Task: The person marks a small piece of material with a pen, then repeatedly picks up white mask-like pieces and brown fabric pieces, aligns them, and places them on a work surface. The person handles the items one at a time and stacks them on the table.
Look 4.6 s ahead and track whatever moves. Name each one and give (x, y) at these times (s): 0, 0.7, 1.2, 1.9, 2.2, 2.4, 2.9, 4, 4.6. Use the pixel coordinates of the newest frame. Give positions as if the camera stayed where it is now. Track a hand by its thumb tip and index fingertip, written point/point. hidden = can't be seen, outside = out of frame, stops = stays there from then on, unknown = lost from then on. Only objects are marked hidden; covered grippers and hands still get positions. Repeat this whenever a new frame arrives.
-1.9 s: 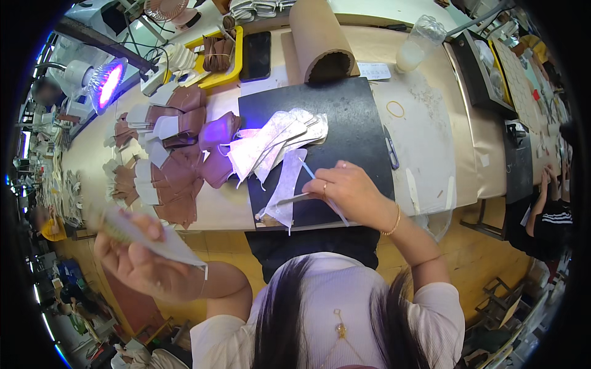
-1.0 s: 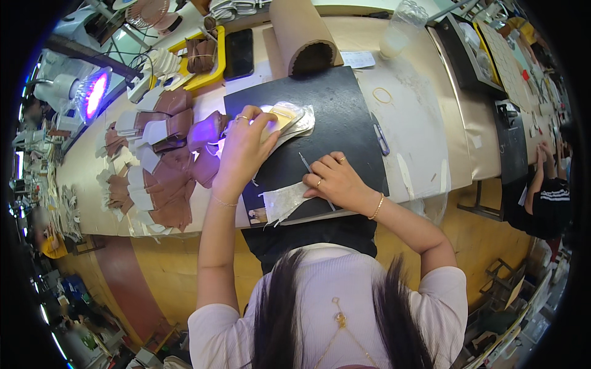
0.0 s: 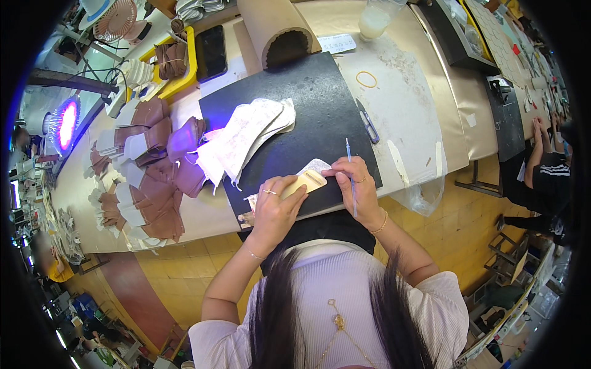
blue marking pen: (352, 178) (341, 194) (360, 189) (361, 180) (354, 180) (344, 176) (365, 164) hidden hidden
yellow card template: (297, 186) (298, 186) (304, 184) (307, 175) (308, 176) (307, 175) (310, 174) (391, 105) (391, 105)
white mask-shaped piece: (315, 167) (312, 168) (316, 167) (314, 185) (314, 185) (313, 185) (313, 185) (304, 181) (248, 128)
left hand: (304, 197)/(304, 187) (304, 198)/(305, 186) (307, 195)/(308, 184) (311, 188)/(312, 178) (312, 187)/(313, 178) (313, 187)/(312, 180) (312, 187)/(311, 178) (301, 200)/(287, 173) (229, 106)/(212, 89)
right hand: (337, 173)/(335, 167) (317, 188)/(319, 183) (341, 178)/(340, 178) (344, 168)/(341, 165) (333, 169)/(333, 170) (322, 167)/(325, 168) (346, 156)/(350, 151) (404, 117)/(417, 94) (353, 135)/(352, 115)

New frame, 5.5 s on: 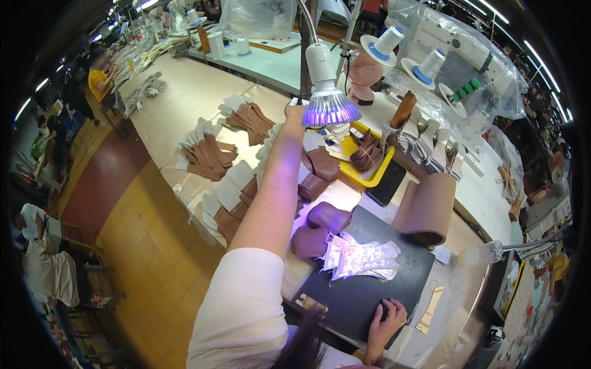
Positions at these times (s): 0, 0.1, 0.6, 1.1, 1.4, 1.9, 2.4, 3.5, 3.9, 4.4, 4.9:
white mask-shaped piece: (368, 256) (368, 256) (368, 256) (368, 256) (361, 253) (369, 254) (420, 266) hidden hidden hidden hidden
stack of white mask-shaped pieces: (362, 259) (362, 259) (362, 259) (362, 259) (358, 255) (367, 257) (420, 266) (438, 309) (438, 308) (429, 312) (434, 319)
curved cardboard form: (428, 208) (428, 208) (428, 208) (428, 208) (428, 208) (428, 208) (428, 208) (432, 203) (443, 221) (382, 298) (381, 298)
left hand: (307, 113)/(309, 102) (307, 114)/(309, 103) (305, 113)/(310, 106) (365, 233)/(369, 216) (354, 264)/(376, 225) (364, 266)/(396, 218) (409, 280)/(413, 214) (414, 225)/(426, 217) (407, 250)/(428, 236) (342, 339)/(354, 336) (254, 182)/(249, 167)
right hand: (380, 308)/(385, 303) (379, 309)/(384, 303) (378, 308)/(383, 302) (377, 305)/(380, 302) (372, 312)/(375, 309) (376, 313)/(379, 308) (376, 280)/(399, 262) (437, 319)/(443, 309) (440, 308)/(449, 299) (437, 314)/(446, 304) (433, 328)/(437, 320)

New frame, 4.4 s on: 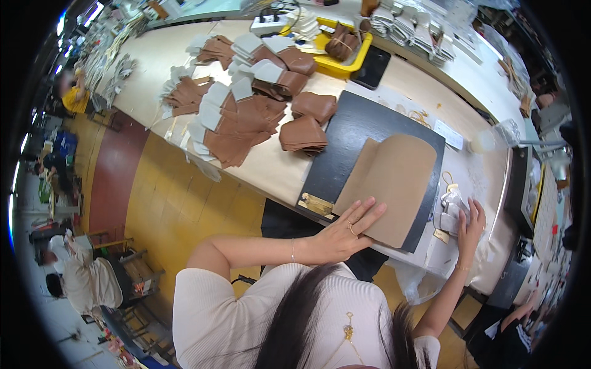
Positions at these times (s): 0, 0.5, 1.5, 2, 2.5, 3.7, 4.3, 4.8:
white mask-shaped piece: hidden hidden (451, 224) (479, 231) (392, 217) (392, 222) (387, 221) (372, 220)
brown piece with grey tip: hidden hidden (300, 149) (379, 212) (374, 215) (380, 218) (383, 213) (373, 213)
left hand: (359, 245)/(372, 239) (234, 100)/(225, 88) (276, 146)/(268, 113) (371, 191)/(374, 189) (365, 177)/(370, 199) (372, 205)/(372, 203) (358, 198)/(357, 199) (352, 197)/(352, 196)
right hand: (463, 213)/(470, 201) (460, 230)/(463, 220) (454, 232)/(457, 229) (483, 230)/(485, 226) (395, 206)/(401, 212) (393, 209)/(400, 214) (405, 227)/(411, 206) (395, 219)/(412, 198)

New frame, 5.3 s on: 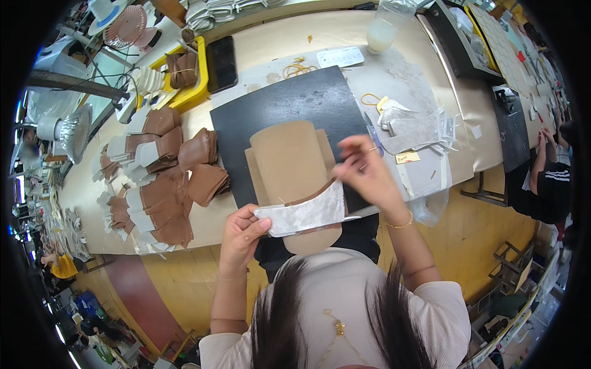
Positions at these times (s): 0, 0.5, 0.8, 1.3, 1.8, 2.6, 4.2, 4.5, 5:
white mask-shaped piece: (305, 214) (301, 198) (295, 202) (285, 92) (273, 107) stops
white mask-shaped piece: hidden hidden hidden hidden (418, 117) (423, 108) (322, 202) (317, 198) (317, 200)
brown piece with grey tip: (305, 203) (307, 186) (294, 192) (284, 78) (272, 114) stops
brown piece with grey tip: hidden hidden hidden hidden hidden (177, 228) (311, 191) (313, 209) (315, 209)
left hand: (265, 221)/(265, 214) (263, 210)/(263, 207) (263, 209)/(261, 207) (233, 115)/(239, 115) (155, 172)/(144, 169) (156, 227)/(155, 233) (257, 200)/(279, 206) (251, 192)/(279, 205) (275, 209)/(277, 213)
right hand: (328, 169)/(338, 141) (292, 266)/(274, 209) (335, 221)/(322, 166) (416, 139)/(409, 122) (420, 136)/(419, 132) (421, 114)/(416, 109) (321, 205)/(326, 197) (308, 199)/(313, 192) (311, 205)/(316, 191)

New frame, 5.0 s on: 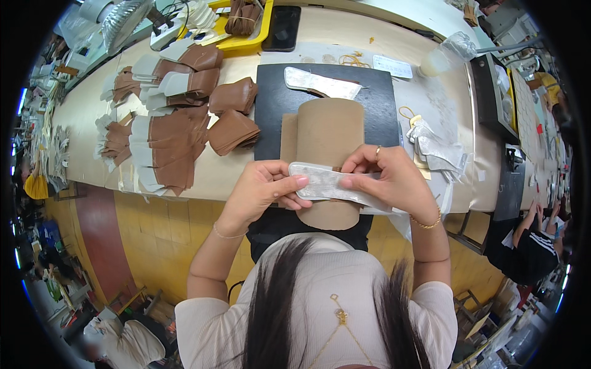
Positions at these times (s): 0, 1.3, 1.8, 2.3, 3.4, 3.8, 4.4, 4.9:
white mask-shaped piece: (334, 184) (317, 185) (318, 162) (320, 85) stops
brown piece with grey tip: (331, 192) (316, 195) (323, 152) (323, 79) stops
brown piece with grey tip: hidden hidden hidden hidden (169, 173) (167, 180) (332, 184) (328, 186)
white mask-shaped piece: hidden hidden hidden hidden (465, 142) (455, 137) (447, 170) (340, 187)
left hand: (302, 177)/(301, 182) (286, 176)/(289, 181) (287, 145)/(291, 151) (272, 68)/(262, 67) (142, 179)/(144, 178) (142, 190)/(147, 177) (308, 176)/(309, 176) (289, 151)/(307, 178)
right hand: (344, 183)/(349, 172) (321, 240)/(322, 174) (414, 170)/(416, 153) (439, 154)/(441, 140) (468, 147)/(469, 146) (460, 141)/(461, 140) (441, 165)/(443, 161) (341, 181)/(349, 181)

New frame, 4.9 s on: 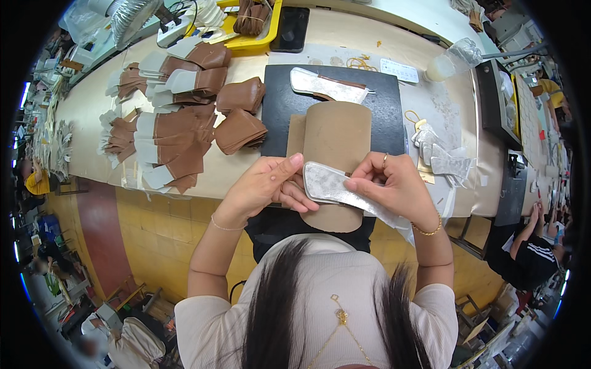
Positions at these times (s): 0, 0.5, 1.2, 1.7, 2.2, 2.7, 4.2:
brown piece with grey tip: (334, 187) (338, 185) (336, 179) (343, 174) (328, 172) (369, 74) (340, 89)
white mask-shaped piece: (346, 189) (345, 190) (334, 191) (336, 184) (321, 181) (359, 82) (343, 85)
left hand: (297, 151)/(314, 179) (313, 177)/(310, 185) (299, 175)/(300, 180) (286, 176)/(293, 177) (279, 167)/(284, 168) (301, 61)/(312, 58) (170, 173)/(161, 176)
right hand: (348, 183)/(356, 183) (347, 191)/(357, 184) (357, 192)/(365, 168) (301, 244)/(299, 190) (359, 209)/(359, 160) (423, 174)/(430, 158) (465, 162)/(466, 160)

